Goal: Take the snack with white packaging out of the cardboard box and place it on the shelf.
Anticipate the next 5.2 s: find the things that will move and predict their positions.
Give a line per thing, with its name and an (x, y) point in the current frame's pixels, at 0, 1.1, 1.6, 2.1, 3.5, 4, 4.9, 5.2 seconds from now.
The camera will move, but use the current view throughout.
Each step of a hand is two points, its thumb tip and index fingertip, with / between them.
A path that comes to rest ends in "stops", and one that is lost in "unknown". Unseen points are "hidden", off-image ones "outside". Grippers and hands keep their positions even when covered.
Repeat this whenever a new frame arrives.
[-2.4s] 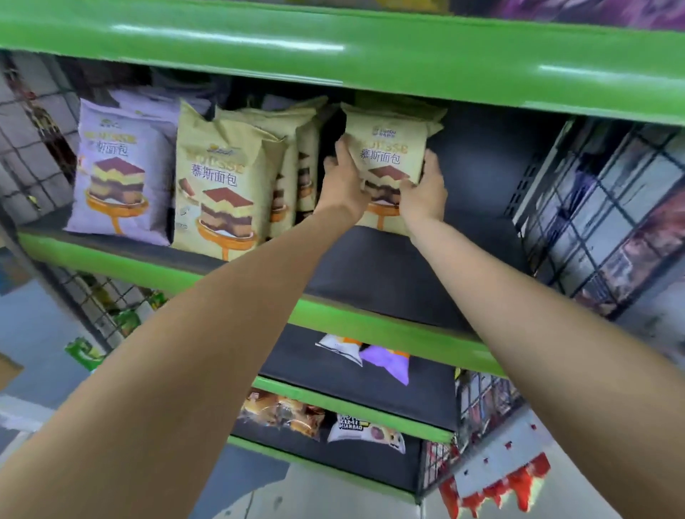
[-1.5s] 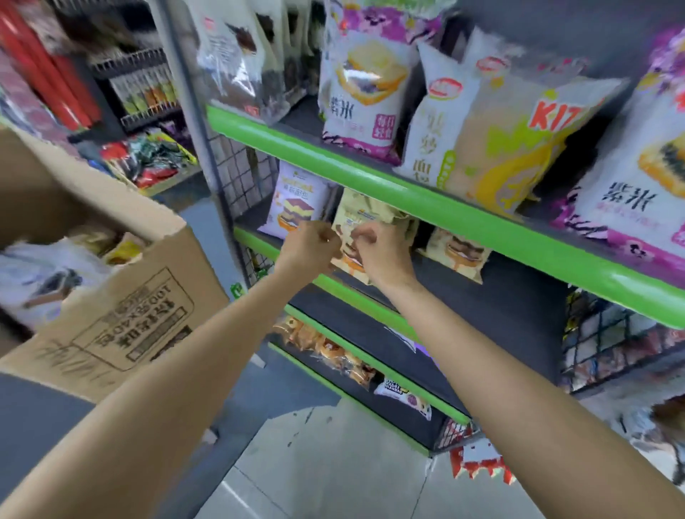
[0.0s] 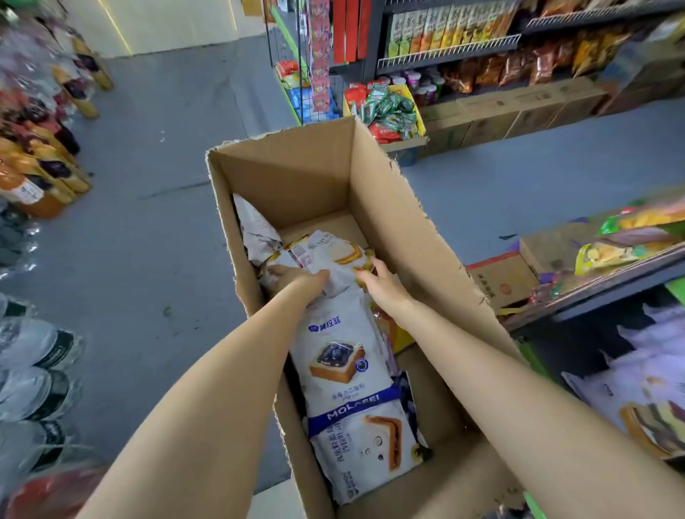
white and yellow toast bag: (291, 260) (288, 219) hidden hidden outside hidden hidden hidden
white and yellow toast bag: (334, 259) (334, 194) (340, 199) outside outside outside outside outside
left hand: (328, 270)/(267, 265) (320, 213)/(323, 231) (341, 190)/(335, 187) (600, 331)/(497, 271) outside outside outside outside
right hand: (356, 273)/(368, 258) (333, 237)/(330, 236) (337, 269)/(340, 251) (594, 379)/(585, 336) outside outside outside outside

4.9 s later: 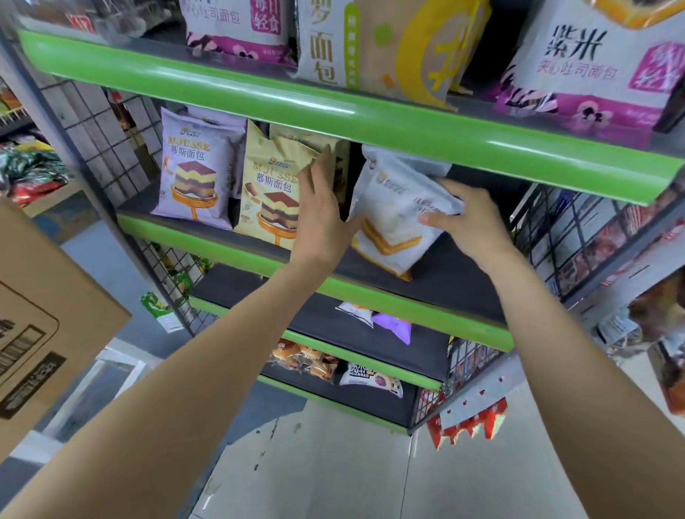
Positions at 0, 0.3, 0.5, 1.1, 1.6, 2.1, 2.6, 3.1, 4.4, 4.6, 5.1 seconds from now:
white and yellow toast bag: (398, 216) (383, 215) (382, 206) (393, 188) stops
white and yellow toast bag: hidden hidden hidden hidden hidden outside outside outside (309, 273) (354, 243) (343, 225)
white and yellow toast bag: hidden hidden hidden hidden hidden hidden hidden outside (234, 285) (270, 283) (283, 297)
white and yellow toast bag: outside outside outside outside outside outside outside outside (228, 345) (258, 357) (263, 366)
left hand: (361, 214)/(324, 152) (340, 217)/(366, 177) (351, 216)/(364, 183) outside outside outside outside outside (198, 227)/(162, 260) (236, 248)/(191, 264) (253, 261)/(215, 269)
right hand: (418, 220)/(418, 189) (409, 209)/(416, 173) (407, 212)/(410, 167) outside outside outside outside outside (327, 217)/(340, 237) (384, 181)/(390, 203) (349, 215)/(367, 171)

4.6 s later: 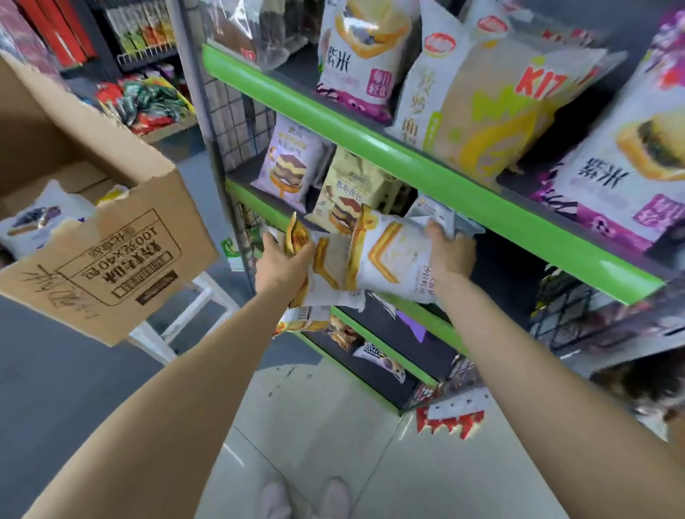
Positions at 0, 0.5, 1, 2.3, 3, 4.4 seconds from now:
white and yellow toast bag: (396, 257) (391, 240) (397, 248) (401, 242) stops
white and yellow toast bag: (326, 270) (333, 282) (340, 275) (502, 266) (513, 251) hidden
white and yellow toast bag: (303, 317) (305, 325) (308, 321) (429, 295) (458, 265) (522, 264)
left hand: (310, 240)/(276, 240) (319, 252)/(291, 248) (324, 243)/(289, 238) (464, 255)/(415, 230) (476, 218)/(448, 231) (500, 246)/(506, 237)
right hand: (433, 219)/(434, 234) (398, 237)/(423, 203) (415, 243)/(405, 198) (535, 279)/(542, 260) (553, 251)/(552, 241) (500, 280)/(496, 264)

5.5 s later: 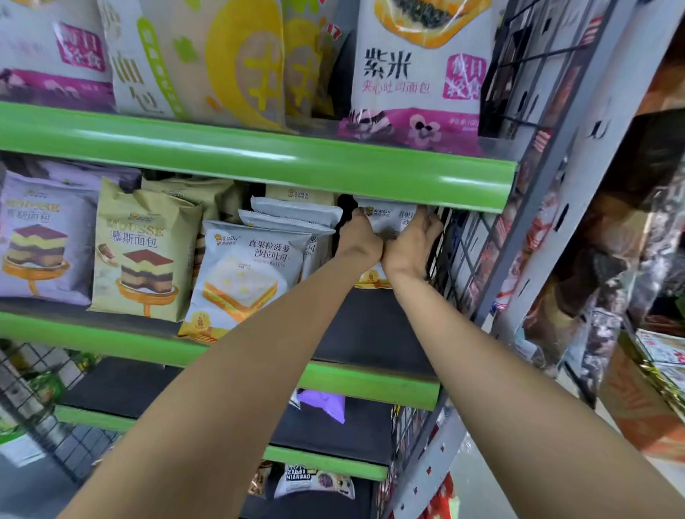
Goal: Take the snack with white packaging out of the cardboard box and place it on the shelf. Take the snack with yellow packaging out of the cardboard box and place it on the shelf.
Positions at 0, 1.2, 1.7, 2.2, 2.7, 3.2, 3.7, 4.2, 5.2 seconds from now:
white and yellow toast bag: (383, 233) hidden hidden hidden hidden hidden (380, 248) (380, 248) hidden
white and blue Molafei bread bag: hidden outside outside outside outside hidden outside (102, 380) (308, 271)
white toast bag with cartoon face: hidden hidden hidden hidden hidden hidden outside (265, 312) (391, 246)

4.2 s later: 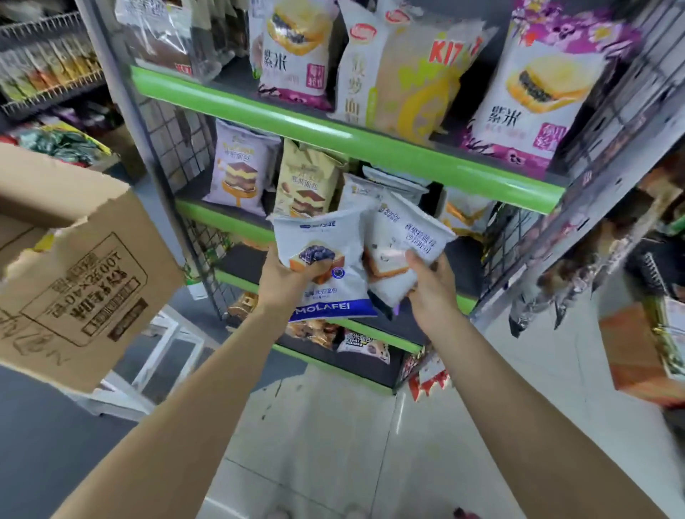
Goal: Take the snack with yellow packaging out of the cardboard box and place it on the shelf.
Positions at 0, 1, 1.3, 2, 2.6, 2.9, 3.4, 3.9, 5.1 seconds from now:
white and blue Molafei bread bag: (321, 265) (411, 220) (420, 220) (459, 221) stops
white toast bag with cartoon face: (404, 248) (468, 210) (477, 204) hidden hidden hidden hidden hidden hidden
white toast bag with cartoon face: (21, 304) (21, 304) (21, 304) (21, 304) (21, 304) (21, 304) (21, 304) (21, 304) outside
purple mousse bread bag: (8, 296) (8, 296) (8, 296) (8, 296) (8, 296) (8, 296) (8, 296) (27, 286) outside
left hand: (332, 264)/(303, 246) (421, 222)/(389, 206) (429, 220)/(398, 205) (437, 215)/(432, 192) (344, 188)/(340, 190) (102, 174)/(107, 180) outside (22, 298)/(5, 302) outside
right hand: (406, 253)/(414, 243) (454, 219)/(497, 191) (460, 202)/(454, 202) (477, 227)/(477, 191) (350, 210)/(338, 199) (151, 175)/(135, 165) (19, 239)/(33, 243) (53, 271)/(57, 254) outside

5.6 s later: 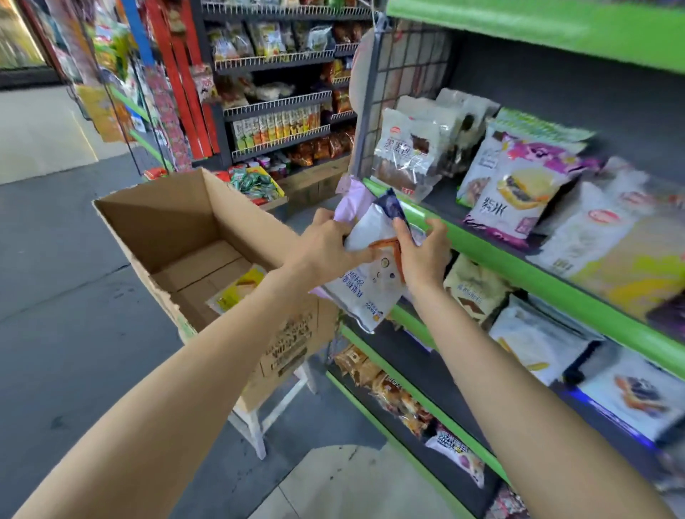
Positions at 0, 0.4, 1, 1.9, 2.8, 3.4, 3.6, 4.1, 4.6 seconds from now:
white toast bag with cartoon face: (371, 265) (465, 328) (544, 382) (634, 387) (655, 379) (671, 373) (671, 373) hidden hidden
purple mousse bread bag: (351, 203) (437, 294) (549, 334) (564, 398) (648, 424) (657, 424) (667, 427) (655, 414) hidden
left hand: (379, 251)/(356, 251) (472, 314)/(444, 326) (544, 406)/(521, 345) (537, 387)/(551, 380) (598, 425)/(588, 371) (601, 404)/(582, 384) (585, 393)/(576, 381) (421, 290)/(416, 297) (238, 253)/(226, 264)
right hand: (400, 216)/(424, 216) (483, 336)/(480, 333) (570, 378)/(540, 359) (649, 398)/(681, 402) (618, 436)/(651, 428) (629, 438)/outside (629, 436)/outside (445, 302)/(435, 296) (259, 259)/(263, 261)

